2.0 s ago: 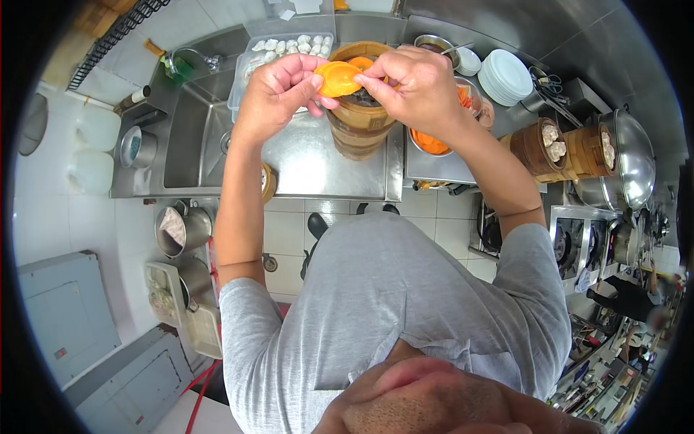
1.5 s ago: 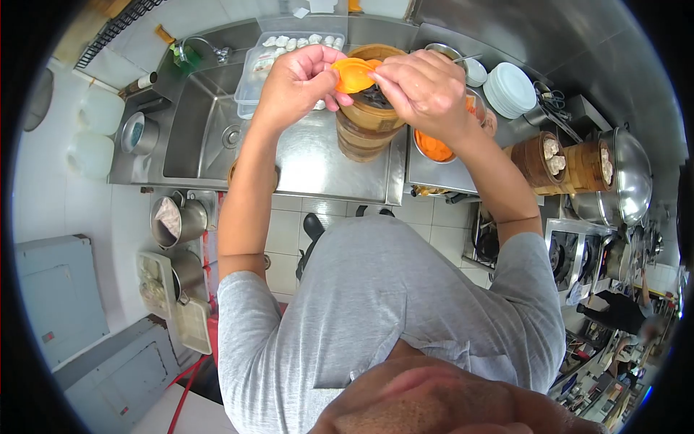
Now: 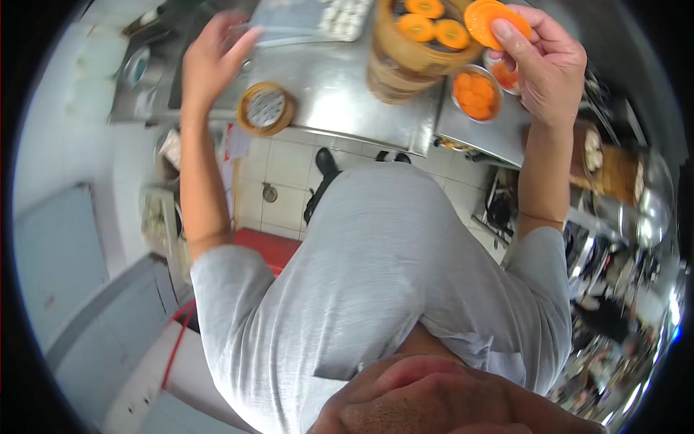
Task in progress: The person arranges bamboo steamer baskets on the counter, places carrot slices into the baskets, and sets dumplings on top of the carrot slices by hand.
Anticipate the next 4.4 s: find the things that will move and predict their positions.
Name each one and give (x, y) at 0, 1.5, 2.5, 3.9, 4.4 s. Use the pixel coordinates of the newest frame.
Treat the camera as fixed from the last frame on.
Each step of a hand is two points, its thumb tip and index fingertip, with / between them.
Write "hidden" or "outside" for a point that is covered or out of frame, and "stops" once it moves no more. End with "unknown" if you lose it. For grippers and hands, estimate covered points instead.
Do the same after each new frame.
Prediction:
light bamboo steamer basket: (266, 109) (459, 8) (444, 8) stops
round carrot slice: (493, 24) (550, 54) outside outside outside
round carrot slice: (497, 25) (561, 57) outside (428, 9) (432, 10)
round carrot slice: (501, 26) (568, 59) outside (468, 20) (466, 19)
left hand: (257, 40)/(236, 29) outside outside outside outside
right hand: (492, 21)/(490, 22) (573, 60)/(574, 48) outside (482, 12)/(486, 2) (516, 97)/(524, 105)

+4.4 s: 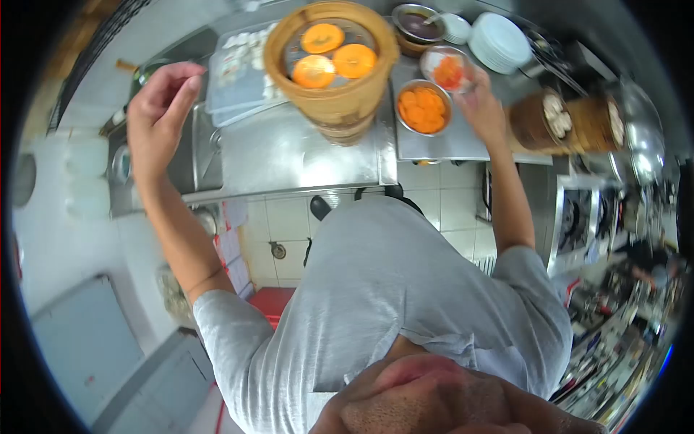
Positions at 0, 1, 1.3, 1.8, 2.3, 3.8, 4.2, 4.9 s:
white pleated dumpling: hidden hidden (256, 65) (240, 87) (222, 85) (321, 32) (319, 32) (308, 28)
white pleated dumpling: hidden hidden (255, 93) (251, 81) (254, 84) (349, 48) stops
left hand: (199, 78)/(201, 72) (270, 84)/(272, 72) (253, 82)/(251, 71) (234, 93)/(236, 81) (221, 93)/(220, 80) (301, 42)/(321, 14) (305, 39)/(323, 13) (259, 74)/(266, 61)
right hand: (455, 98)/(467, 102) (302, 156)/(311, 153) (252, 102)/(264, 100) (252, 84)/(251, 75) (258, 91)/(256, 85) (360, 62)/(382, 36) (341, 61)/(370, 33) (414, 164)/(420, 154)

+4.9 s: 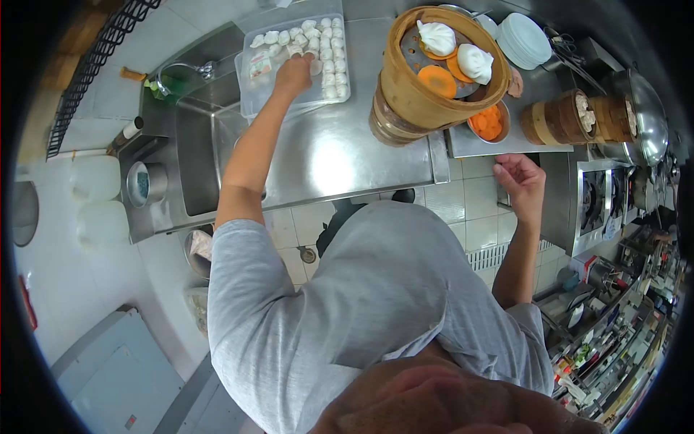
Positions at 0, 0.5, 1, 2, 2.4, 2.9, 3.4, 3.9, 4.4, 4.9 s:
light bamboo steamer basket: (450, 63) (450, 63) (450, 63) (449, 63) (442, 52) (302, 142) (302, 159) stops
white pleated dumpling: (314, 66) (315, 74) (304, 69) (294, 168) stops
white pleated dumpling: hidden hidden hidden hidden hidden hidden hidden hidden (309, 76) (281, 91)
left hand: (303, 74)/(309, 60) (314, 79)/(317, 69) (309, 77)/(302, 67) (425, 30)/(395, 24) (398, 24)/(376, 35) (258, 141)/(251, 151) (280, 166)/(274, 169) (287, 88)/(276, 71) (305, 83)/(303, 67) (278, 97)/(274, 88)
right hand: (495, 167)/(499, 158) (496, 170)/(500, 163) (491, 166)/(494, 160) (493, 123)/(500, 106) (497, 121)/(505, 106) (508, 103)/(511, 97) (377, 175)/(374, 171) (349, 178)/(349, 170) (362, 168)/(362, 161) (292, 85)/(297, 80)

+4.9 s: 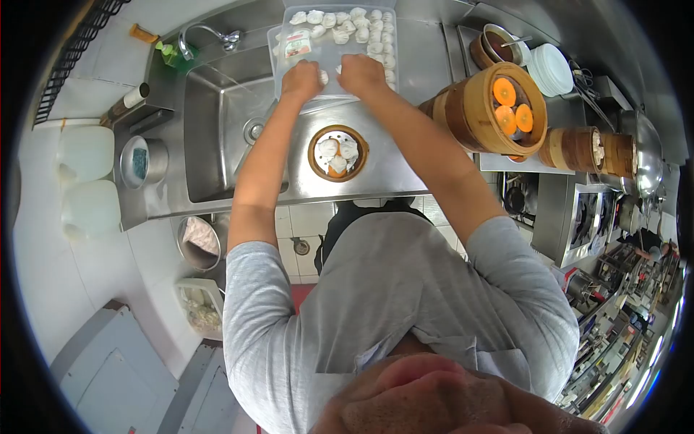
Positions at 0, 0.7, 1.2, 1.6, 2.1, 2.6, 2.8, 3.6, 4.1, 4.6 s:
light bamboo steamer basket: (505, 109) (505, 109) (505, 109) (505, 109) (505, 109) (505, 109) (505, 109) (505, 109) (514, 112) (490, 59)
white pleated dumpling: (322, 77) (286, 71) (452, 59) (460, 65) (329, 146) stops
white pleated dumpling: (340, 71) (321, 82) (509, 102) (484, 86) (348, 152) stops
white pleated dumpling: hidden hidden hidden hidden hidden (327, 37) (332, 34) (449, 87) (439, 91) (332, 166)
left hand: (319, 83)/(315, 73) (298, 81)/(293, 60) (498, 100)/(516, 77) (506, 102)/(520, 83) (493, 61)/(494, 39) (333, 41)/(332, 31) (341, 41)/(339, 31) (520, 136)/(522, 107) (526, 126)/(512, 101) (495, 21)/(459, 26)
right hand: (341, 74)/(345, 68) (335, 91)/(334, 83) (544, 154)/(558, 128) (534, 133)/(543, 109) (554, 136)/(567, 111) (525, 205)/(530, 200) (525, 206)/(531, 200) (540, 166)/(549, 156) (536, 163)/(544, 153) (569, 149)/(584, 130)

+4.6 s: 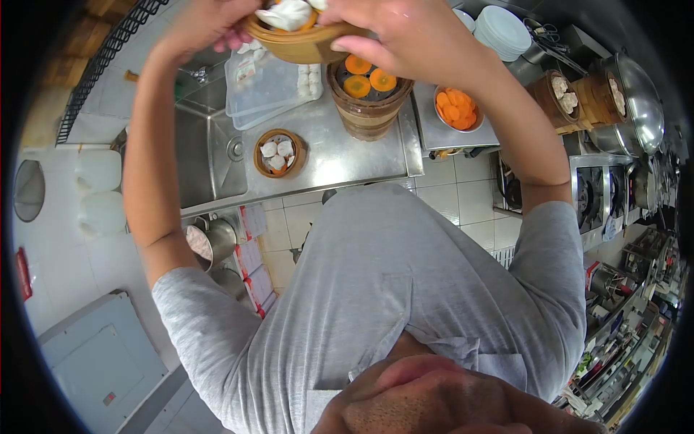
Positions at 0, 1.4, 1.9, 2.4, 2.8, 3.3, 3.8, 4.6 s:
light bamboo steamer basket: (300, 26) (276, 153) stops
white pleated dumpling: hidden hidden (270, 44) (269, 83) (268, 86) (259, 90) (249, 88) (363, 61)
white pleated dumpling: hidden hidden hidden (277, 84) (275, 83) (271, 79) (262, 76) (386, 74)
left hand: (256, 4)/(250, 21) (231, 107)/(223, 96) (267, 55)/(269, 39) (266, 93)/(269, 78) (260, 92)/(268, 79) (255, 96)/(254, 84) (248, 95)/(243, 85) (347, 66)/(357, 46)
right hand: (347, 49)/(329, 19) (297, 157)/(294, 142) (322, 164)/(324, 149) (281, 113)/(288, 104) (275, 82)/(276, 76) (267, 85)/(280, 75) (258, 88)/(264, 76) (391, 83)/(387, 62)

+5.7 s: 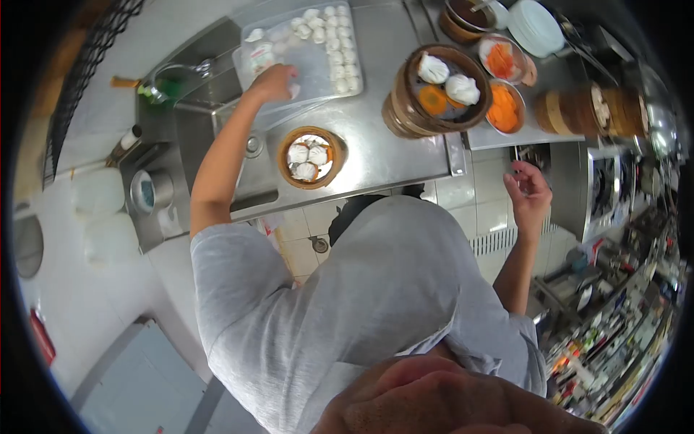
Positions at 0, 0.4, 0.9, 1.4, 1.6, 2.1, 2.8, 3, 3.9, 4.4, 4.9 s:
dark brown bamboo steamer basket: (446, 88) (446, 88) (446, 88) (448, 92) (446, 92) (376, 91) (302, 161) stops
white pleated dumpling: (293, 90) (296, 83) (303, 60) (411, 79) (295, 175) stops
left hand: (283, 89)/(291, 77) (299, 91)/(294, 81) (320, 79)/(315, 58) (450, 109)/(444, 76) (439, 94)/(420, 69) (341, 103)/(325, 99) (276, 174)/(272, 178) (271, 169)/(268, 162) (252, 137)/(255, 133) (268, 40)/(263, 24) (302, 39)/(300, 18)
right hand: (507, 177)/(515, 165) (497, 167)/(506, 156) (478, 148)/(484, 128) (478, 137)/(478, 119) (476, 134)/(476, 117) (422, 153)/(422, 135) (330, 189)/(328, 181) (337, 188)/(332, 169) (341, 173)/(334, 128) (414, 189)/(418, 167) (439, 197)/(446, 179)

